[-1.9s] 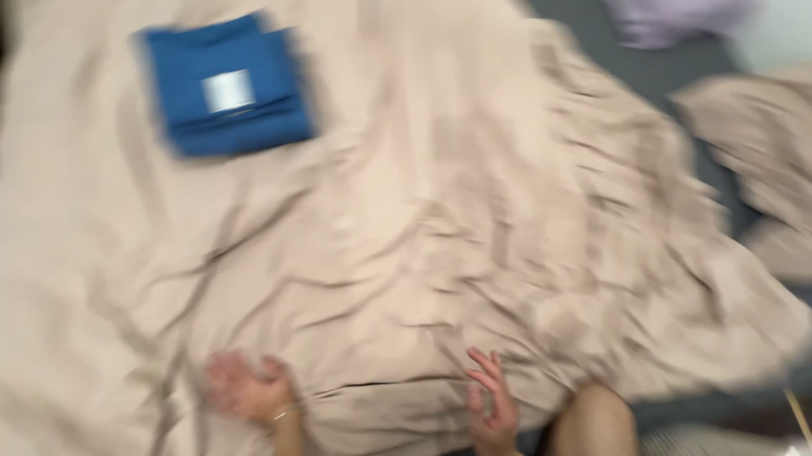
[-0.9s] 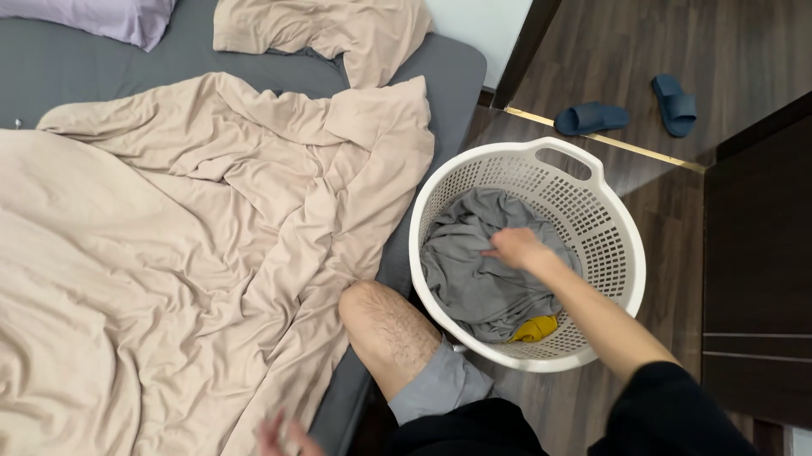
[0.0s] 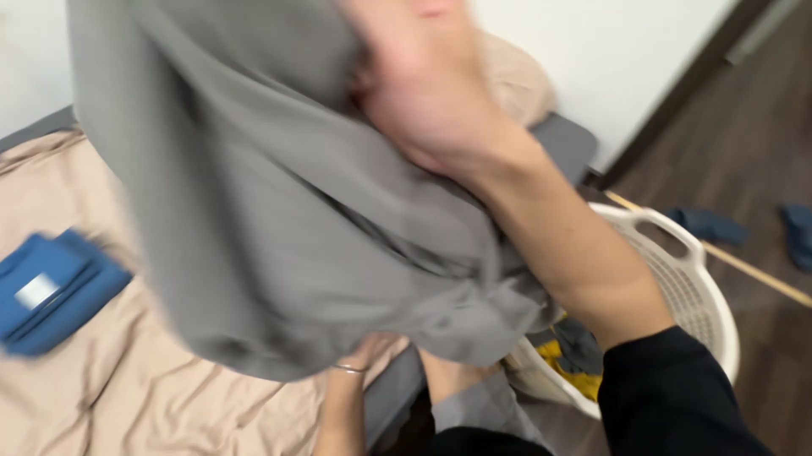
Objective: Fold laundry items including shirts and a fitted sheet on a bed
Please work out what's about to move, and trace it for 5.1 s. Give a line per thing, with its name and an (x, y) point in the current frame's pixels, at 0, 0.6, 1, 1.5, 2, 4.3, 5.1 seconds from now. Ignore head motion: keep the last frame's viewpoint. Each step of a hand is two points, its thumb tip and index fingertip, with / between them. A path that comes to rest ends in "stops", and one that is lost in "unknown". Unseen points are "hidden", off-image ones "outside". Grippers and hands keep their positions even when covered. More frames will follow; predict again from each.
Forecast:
gray fitted sheet with white elastic trim: (298, 190) (265, 397) (298, 347) (348, 359) (334, 362) (140, 255) outside
left hand: (454, 332)/(393, 288) (204, 320)/(209, 317) (154, 363)/(127, 357) (244, 429)/(200, 426) outside unknown
right hand: outside/(365, 16) (275, 414)/(250, 341) (343, 211)/(348, 192) (350, 410)/(351, 362) (338, 403)/(343, 375) (482, 122)/(483, 97) outside

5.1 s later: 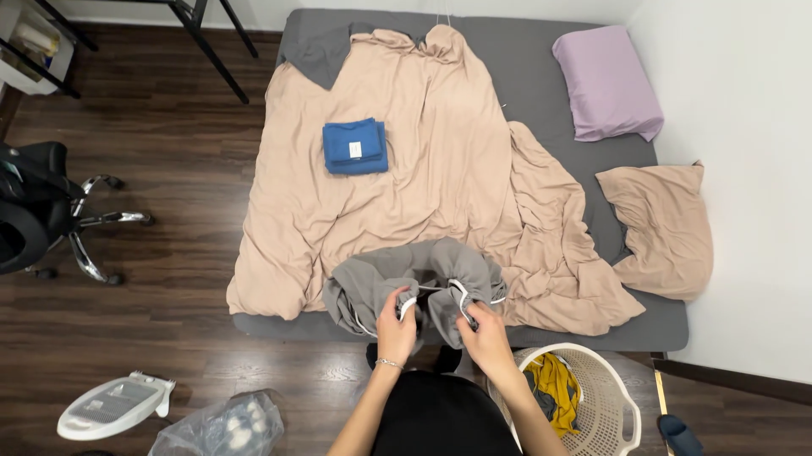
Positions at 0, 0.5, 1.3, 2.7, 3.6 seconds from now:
gray fitted sheet with white elastic trim: (416, 285) (412, 287) (429, 275) (429, 307) (419, 331)
left hand: (408, 306)/(409, 290) (418, 306)/(401, 300) (427, 288)/(422, 271) (417, 382)/(420, 378) (371, 433)/(374, 428)
right hand: (463, 318)/(469, 327) (442, 320)/(439, 321) (451, 296)/(444, 285) (444, 347)/(433, 351) (492, 354)/(512, 362)

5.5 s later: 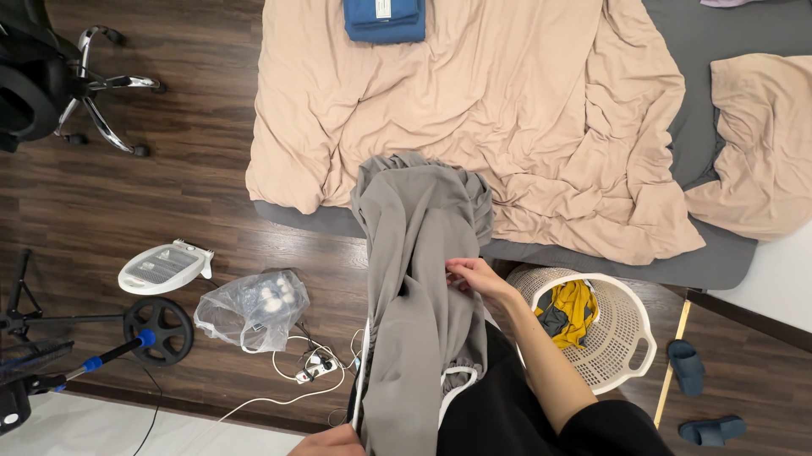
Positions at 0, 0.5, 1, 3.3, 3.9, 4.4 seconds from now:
gray fitted sheet with white elastic trim: (416, 298) (415, 292) (414, 291) (415, 296) (328, 273) (221, 300)
right hand: (449, 267)/(440, 265) (447, 257)/(443, 265) (480, 255)/(480, 264) unknown

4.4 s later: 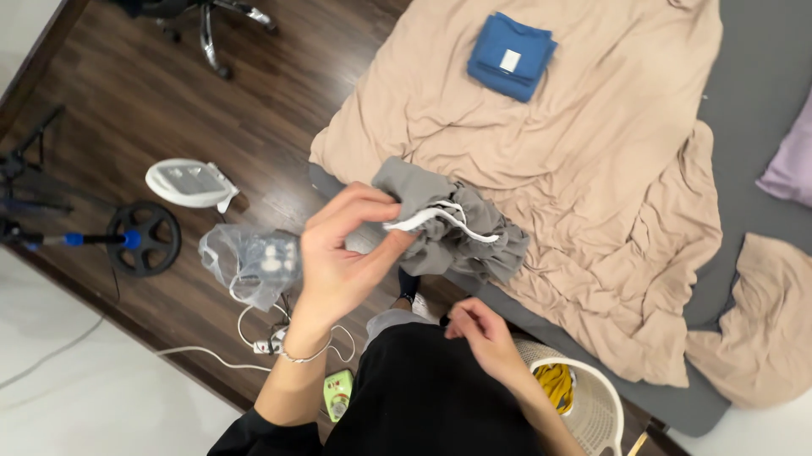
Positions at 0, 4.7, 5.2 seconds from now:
right hand: (457, 311)/(452, 318) (441, 202)/(444, 208) unknown

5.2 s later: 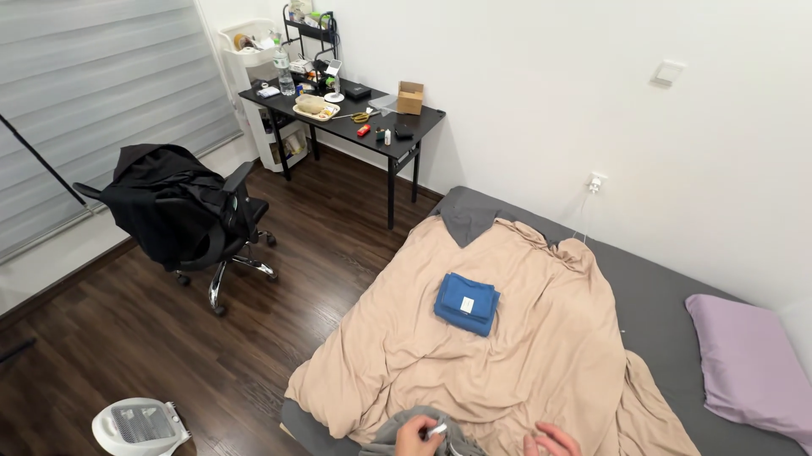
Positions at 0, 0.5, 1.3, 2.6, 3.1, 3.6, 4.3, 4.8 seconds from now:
gray fitted sheet with white elastic trim: (425, 434) outside (406, 455) hidden hidden hidden (410, 430) (410, 430)
left hand: (443, 431)/(440, 427) (418, 399)/(420, 394) (362, 385)/(362, 380) unknown

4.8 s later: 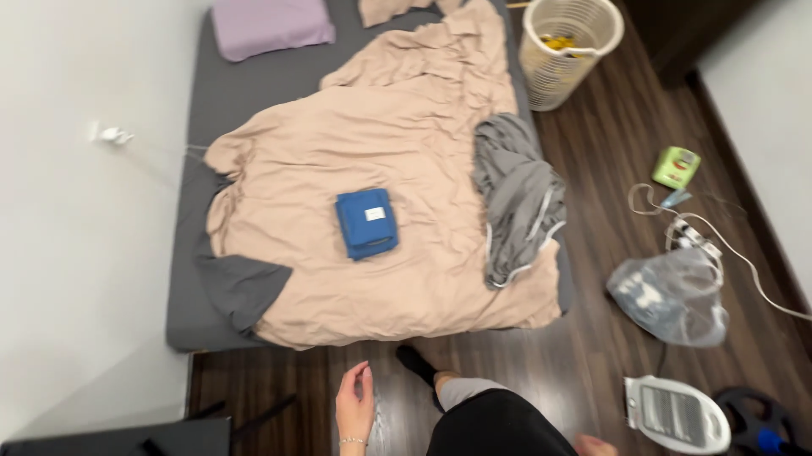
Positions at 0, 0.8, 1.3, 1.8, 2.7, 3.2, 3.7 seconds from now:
gray fitted sheet with white elastic trim: (518, 200) (518, 200) (518, 200) (518, 200) (518, 200) (511, 194) (520, 175)
left hand: (368, 374)/(370, 366) (513, 337)/(507, 339) (538, 288)/(534, 290) (669, 221)/(661, 224) (574, 226)/(571, 242) (500, 268)/(505, 283) (572, 175)/(577, 177)

